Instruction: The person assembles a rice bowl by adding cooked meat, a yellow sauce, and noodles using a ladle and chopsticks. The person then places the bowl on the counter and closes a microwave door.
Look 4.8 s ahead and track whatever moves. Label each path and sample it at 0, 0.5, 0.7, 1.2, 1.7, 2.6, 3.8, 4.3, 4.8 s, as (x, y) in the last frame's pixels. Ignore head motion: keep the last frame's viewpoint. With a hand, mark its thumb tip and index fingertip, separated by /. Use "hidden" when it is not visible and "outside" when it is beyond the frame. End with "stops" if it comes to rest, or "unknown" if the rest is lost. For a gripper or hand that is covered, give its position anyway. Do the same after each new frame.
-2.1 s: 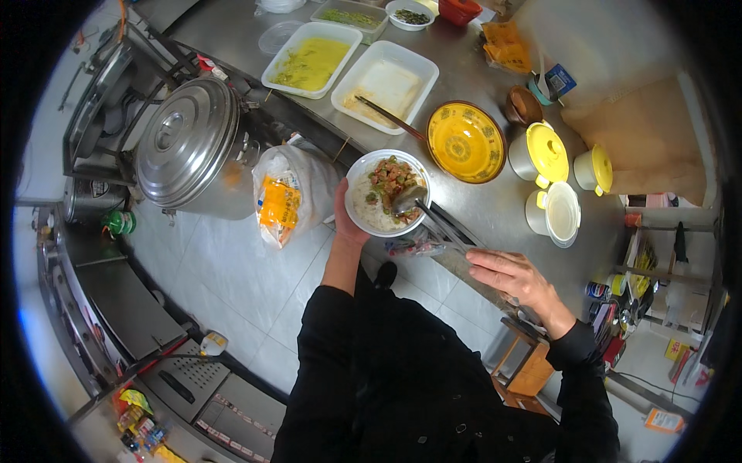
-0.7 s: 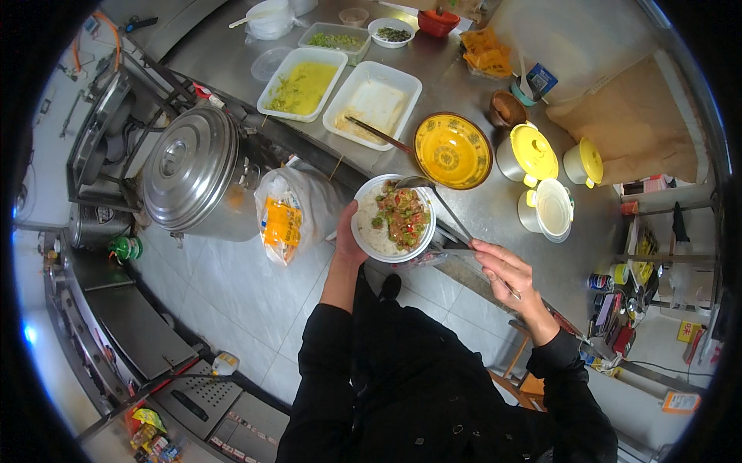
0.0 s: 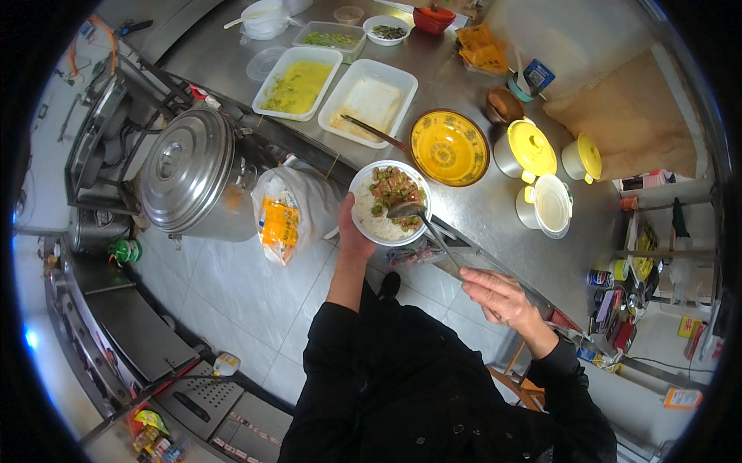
white bowl of rice and meat: (390, 204) (395, 203) (394, 204) (386, 203) (389, 203) (396, 206) (407, 208) (405, 206) (402, 199)
long metal ladle: (441, 241) (450, 223) (451, 216) (454, 226) (456, 225) (460, 214) (457, 218) (460, 217) (473, 222)
left hand: (348, 194)/(372, 181) (352, 195)/(377, 181) (351, 195)/(376, 181) (340, 196)/(368, 181) (344, 193)/(371, 180) (352, 189)/(380, 180) (366, 186)/(394, 179) (363, 185)/(392, 178) (359, 178)/(389, 170)
right hand: (475, 291)/(468, 285) (474, 273)/(470, 263) (472, 267)/(468, 258) (479, 279)/(475, 272) (482, 276)/(475, 268) (489, 273)/(480, 259) (487, 278)/(480, 265) (488, 275)/(483, 262) (502, 271)/(496, 261)

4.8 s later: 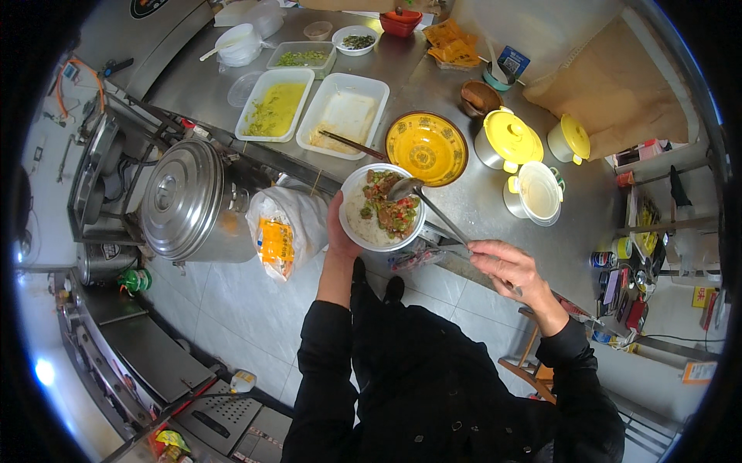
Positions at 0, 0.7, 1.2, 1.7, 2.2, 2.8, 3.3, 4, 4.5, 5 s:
white bowl of rice and meat: (381, 207) (375, 209) (373, 210) (372, 211) (371, 211) (381, 214) (389, 217) (390, 219) (389, 223) (384, 223)
long metal ladle: (448, 222) (446, 250) (458, 242) (438, 254) (457, 248) (440, 239) (412, 261) (413, 258) (414, 259) (424, 251)
right hand: (483, 268)/(474, 258) (484, 291)/(476, 283) (497, 293)/(490, 282) (483, 299)/(473, 288) (491, 293)/(486, 284) (483, 284)/(477, 278) (458, 287)/(448, 286) (458, 288)/(447, 285) (458, 292)/(445, 287) (471, 286)/(463, 284)

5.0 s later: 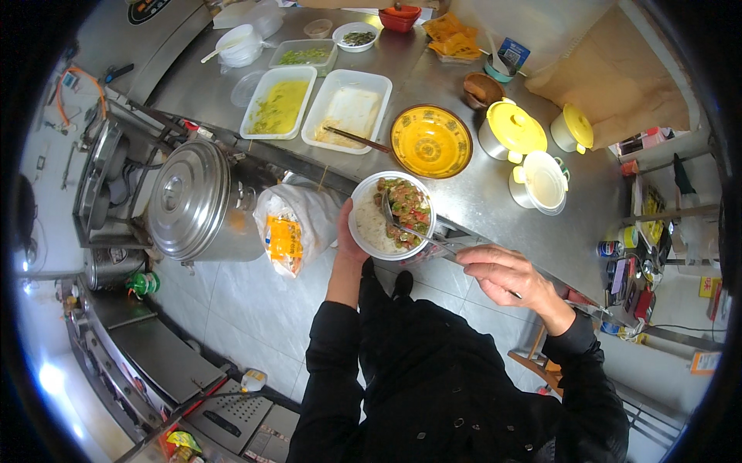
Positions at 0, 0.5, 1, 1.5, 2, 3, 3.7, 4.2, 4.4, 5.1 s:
long metal ladle: (432, 241) (467, 211) (467, 222) (432, 241) (435, 236) (428, 241) (437, 238) (437, 234) (443, 234) (453, 236)
right hand: (481, 275)/(472, 273) (515, 233)/(507, 229) (515, 238)/(508, 231) (473, 268)/(465, 261) (472, 261)/(463, 255) (468, 268)/(456, 262) (477, 267)/(466, 261) (475, 262)/(465, 255) (480, 257)/(472, 251) (500, 257)/(491, 251)

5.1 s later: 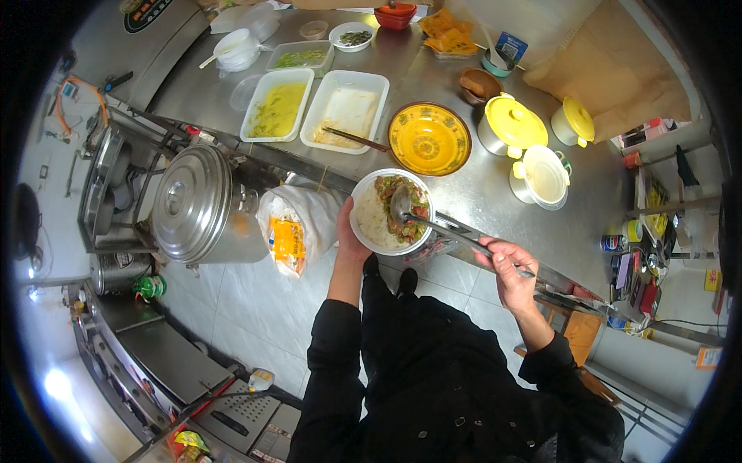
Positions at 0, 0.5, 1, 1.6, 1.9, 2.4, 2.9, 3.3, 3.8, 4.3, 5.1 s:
white bowl of rice and meat: (392, 212) (392, 212) (394, 211) (381, 205) (355, 217) (314, 228) (279, 203) (273, 189) (273, 175) stops
long metal ladle: (450, 234) (454, 244) (481, 210) (452, 198) (411, 169) (283, 106) (272, 126) (277, 108) (264, 133) (285, 130) (287, 109)
left hand: (348, 198)/(374, 187) (347, 200)/(374, 188) (350, 199)/(375, 187) (337, 203)/(362, 187) (312, 223)/(332, 204) (278, 239)/(294, 222) (247, 213)/(267, 198) (244, 197)/(263, 182) (244, 180)/(263, 167) stops
right hand: (498, 254)/(489, 248) (504, 261)/(495, 255) (536, 243)/(525, 236) (523, 214)/(499, 210) (489, 155)/(458, 164) (295, 113)/(296, 106) (294, 147)/(283, 139) (291, 131)/(287, 117) (273, 144)/(280, 137) (309, 115)/(305, 123) (315, 93)/(313, 101)

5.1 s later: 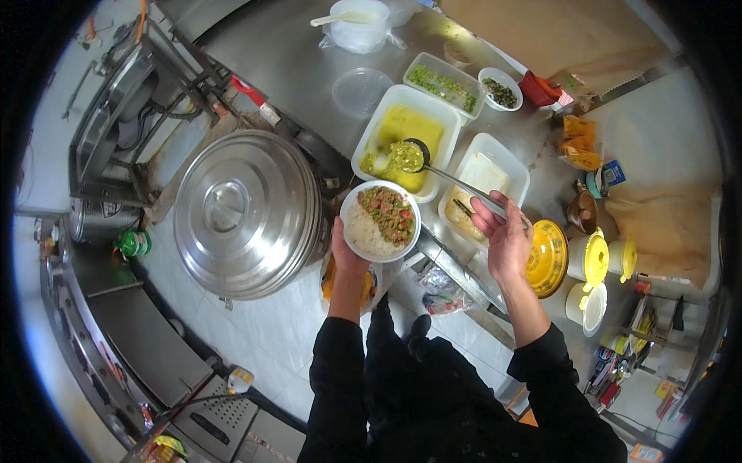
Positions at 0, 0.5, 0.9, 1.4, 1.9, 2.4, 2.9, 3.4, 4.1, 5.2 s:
white bowl of rice and meat: (380, 221) (392, 221) (393, 227) (377, 234) (370, 240) (371, 238) (368, 240) (362, 235) (363, 226) (369, 224)
long metal ladle: (458, 183) (423, 253) (411, 260) (453, 185) (415, 197) (411, 192) (415, 192) (398, 184) (393, 187) (414, 175)
left hand: (334, 218)/(361, 203) (341, 220)/(370, 202) (340, 228)/(368, 208) (321, 235)/(354, 215) (323, 239)/(349, 222) (325, 236)/(350, 220) (322, 239)/(348, 222) (319, 235)/(346, 218) (323, 224)/(350, 208) (327, 218)/(354, 204)
right hand: (512, 199)/(494, 195) (466, 291)/(453, 273) (442, 322)/(437, 301) (479, 218)/(470, 202) (433, 224)/(432, 207) (409, 223)/(415, 204) (413, 220)/(418, 202) (399, 209)/(405, 196) (392, 219)/(399, 202) (462, 186)/(446, 185)

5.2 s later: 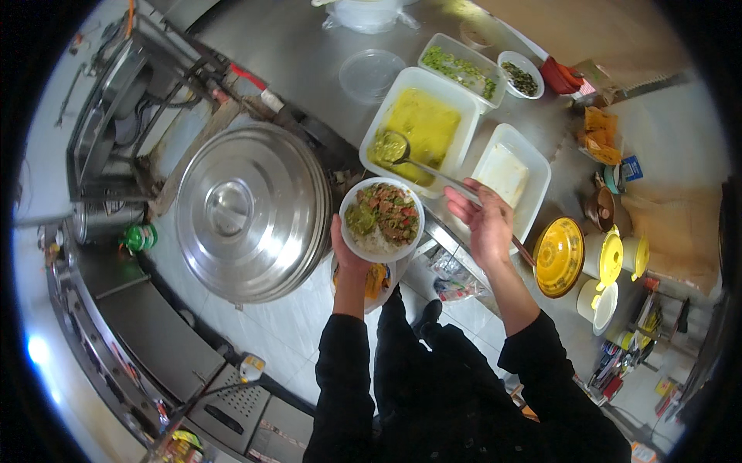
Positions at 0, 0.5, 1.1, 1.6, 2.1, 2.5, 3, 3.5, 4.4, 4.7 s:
white bowl of rice and meat: (381, 220) (385, 223) (389, 226) (385, 223) (382, 221) (386, 220) (388, 229) (390, 278) (427, 256) (432, 251)
long metal ladle: (431, 171) (414, 233) (417, 249) (447, 187) (418, 179) (440, 202) (458, 170) (420, 174) stops
pair of dark wooden chopsticks: (517, 244) (517, 244) (517, 244) (517, 244) (517, 244) (517, 244) (517, 244) (517, 244) (535, 222) (539, 234)
right hand: (484, 186)/(466, 183) (464, 272)/(451, 254) (461, 309)/(449, 294) (466, 228)/(465, 208) (444, 200)/(439, 191) (483, 239)/(469, 221) (504, 198)/(485, 187) (488, 252)/(480, 251) (519, 207)/(511, 201) (525, 216)/(514, 217)

